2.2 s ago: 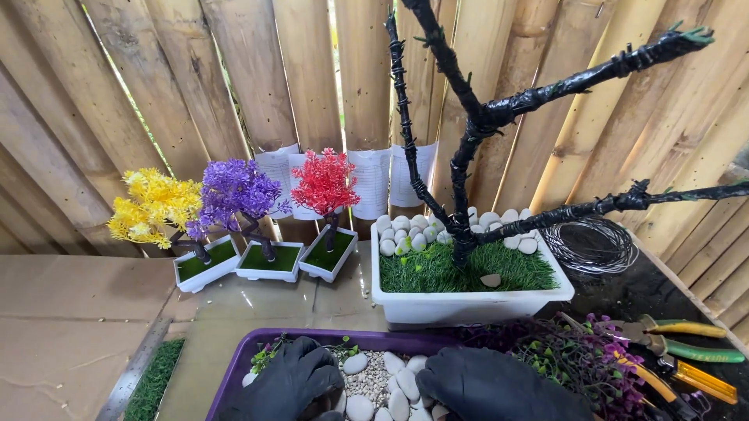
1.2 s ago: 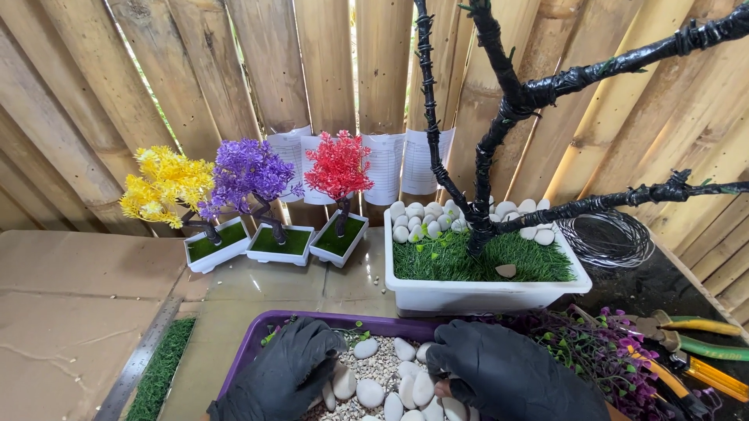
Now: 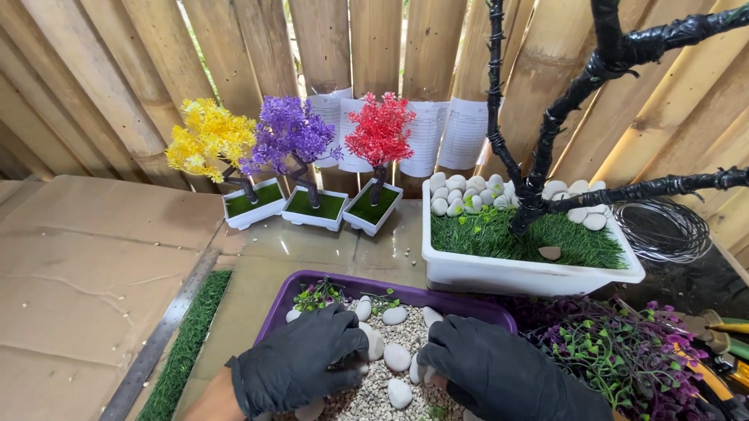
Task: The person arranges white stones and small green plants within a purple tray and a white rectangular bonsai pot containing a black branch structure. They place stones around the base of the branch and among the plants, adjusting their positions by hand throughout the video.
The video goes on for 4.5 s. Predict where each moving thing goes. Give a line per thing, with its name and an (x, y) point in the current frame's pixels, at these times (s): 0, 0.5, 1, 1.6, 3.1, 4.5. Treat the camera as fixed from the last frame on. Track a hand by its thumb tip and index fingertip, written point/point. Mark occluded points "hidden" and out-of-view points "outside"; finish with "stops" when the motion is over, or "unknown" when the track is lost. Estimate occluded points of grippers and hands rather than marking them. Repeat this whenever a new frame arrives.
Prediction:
white oval stone: (370, 341) (368, 353) (400, 291) (448, 241) stops
left hand: (366, 372)/(358, 360) (364, 346)/(372, 346) (398, 288)/(400, 290) (370, 275)/(357, 289) (293, 322)/(299, 309) (290, 339)/(312, 324)
right hand: (443, 374)/(429, 367) (414, 399)/(405, 405) (413, 376)/(423, 334) (433, 385)/(395, 360) (342, 352)/(319, 344) (339, 340)/(311, 352)

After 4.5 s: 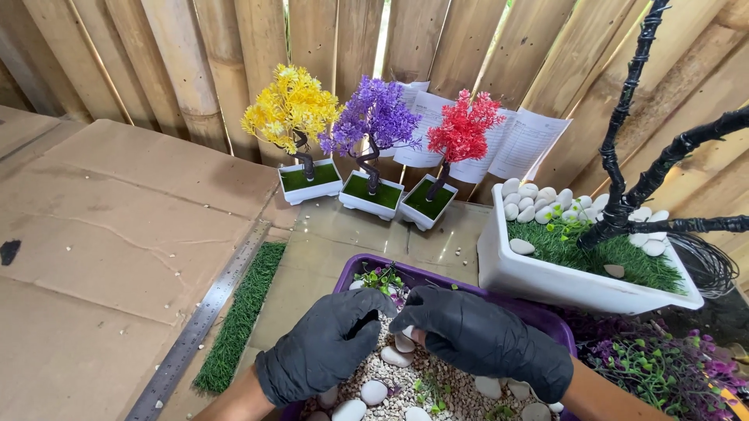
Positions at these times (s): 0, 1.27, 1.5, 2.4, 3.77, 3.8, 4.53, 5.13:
left hand: (377, 320)/(393, 308) (525, 243)/(563, 221) (472, 248)/(499, 237) (350, 318)/(360, 298) (364, 331)/(361, 303) (366, 337)/(364, 327) (363, 384)/(371, 324) (382, 399)/(390, 329)
right hand: (422, 327)/(396, 336) (609, 296)/(598, 274) (595, 347)/(583, 321) (462, 323)/(425, 315) (413, 305)/(405, 288) (415, 305)/(405, 284) (430, 400)/(416, 394) (482, 407)/(457, 402)

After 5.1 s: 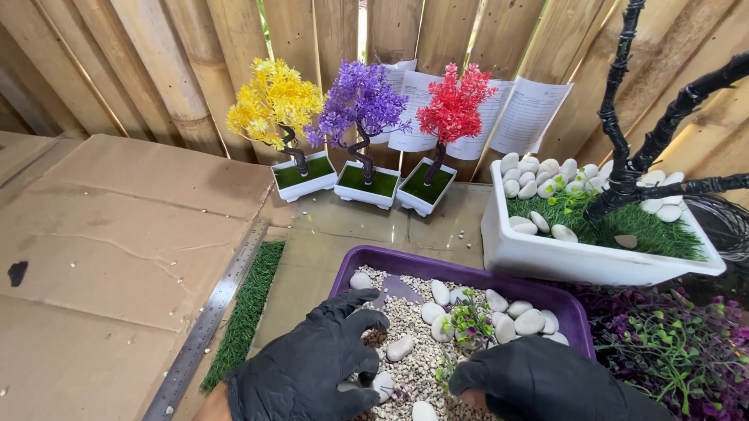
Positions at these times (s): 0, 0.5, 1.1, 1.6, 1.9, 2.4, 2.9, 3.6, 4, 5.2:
small green plant sprig: (470, 322) (470, 322) (428, 329) (408, 320) (395, 314) (395, 301) stops
left hand: (381, 394)/(389, 322) (414, 379)/(420, 357) (411, 358)/(410, 331) (409, 339)/(432, 302) (389, 294)/(388, 289) (457, 378)/(460, 356) (451, 330)/(469, 297) (493, 399)/(519, 363) (513, 391)/(505, 367) (489, 364)/(497, 348)
right hand: (487, 395)/(461, 391) (559, 370)/(515, 346) (562, 405)/(529, 389) (514, 399)/(486, 372) (529, 382)/(528, 368) (627, 344)/(600, 351) (582, 356)/(550, 336) (587, 351)/(562, 330) (627, 367)/(583, 343) (600, 346)/(568, 327)

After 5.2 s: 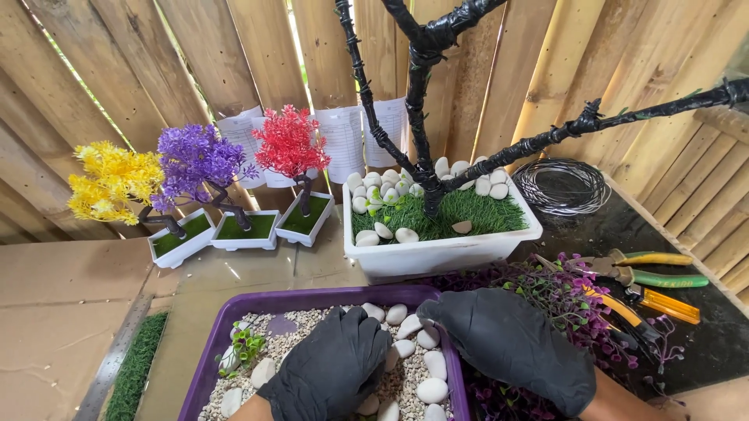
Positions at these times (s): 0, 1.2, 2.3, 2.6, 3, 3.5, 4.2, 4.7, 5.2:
small flat white stone: (384, 230) (384, 230) hidden hidden (339, 201) hidden hidden hidden hidden
left hand: (371, 374)/(374, 356) (369, 332)/(375, 320) (376, 236)/(371, 230) (367, 230)/(369, 228) (353, 193)/(352, 190) (362, 204)/(385, 180) (387, 193)/(400, 173) (356, 204)/(374, 184) (369, 239)/(363, 231)
right hand: (450, 329)/(420, 320) (482, 226)/(475, 220) (464, 228)/(470, 221) (473, 211)/(472, 217) (464, 220)/(460, 215) (469, 219)/(461, 217) (469, 216)/(466, 223) (471, 217)/(461, 216) (432, 259)/(423, 240)

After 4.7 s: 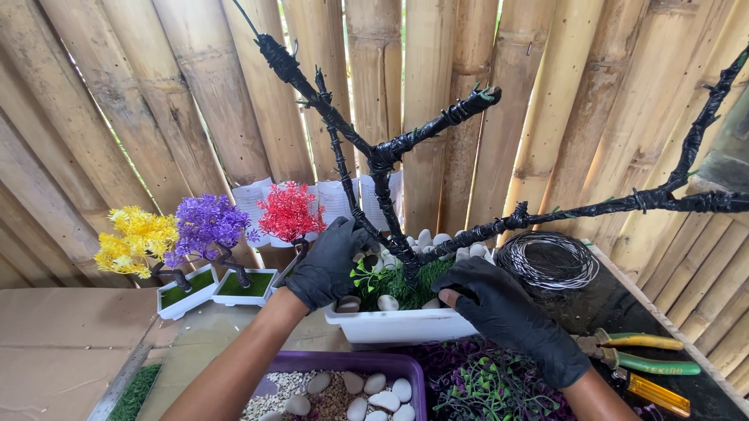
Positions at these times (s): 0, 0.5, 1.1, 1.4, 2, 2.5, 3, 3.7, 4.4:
rounded white stone: (387, 303) (387, 303) (375, 303) (369, 304) (357, 304) hidden hidden hidden hidden
smooth white pebble: hidden hidden hidden hidden (441, 290) (435, 271) hidden hidden hidden
left hand: (344, 269)/(362, 252) (348, 306)/(345, 297) (352, 304)/(346, 293) (349, 289)/(344, 289) (357, 280)/(351, 285) (400, 276)/(383, 243) (389, 265)/(385, 258) (376, 263)/(374, 242) (383, 272)/(382, 240)
right hand: (442, 290)/(435, 288) (398, 331)/(392, 312) (374, 334)/(374, 307) (372, 328)/(372, 304) (443, 292)/(434, 277) (424, 268)/(429, 264) (418, 254)/(413, 248) (454, 251)/(449, 237) (441, 252)/(452, 247)

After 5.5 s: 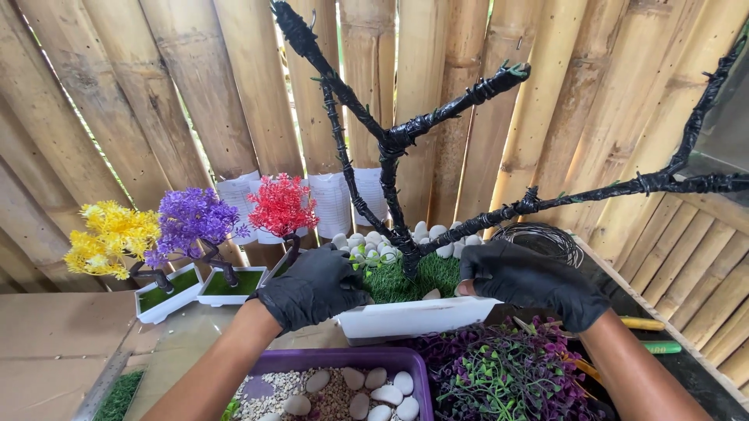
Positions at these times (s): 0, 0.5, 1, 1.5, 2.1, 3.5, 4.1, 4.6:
left hand: (374, 299)/(363, 278) (376, 299)/(368, 287) (357, 278)/(360, 265) (341, 282)/(352, 274) (346, 277)/(354, 265) (349, 301)/(350, 293) (345, 292)/(342, 292) (347, 293)/(349, 288)
right hand: (454, 285)/(463, 285) (442, 272)/(450, 271) (440, 277)/(445, 269) (453, 280)/(446, 270) (446, 290)/(438, 276) (453, 242)/(445, 235) (429, 240)/(429, 237) (432, 239)/(435, 233)

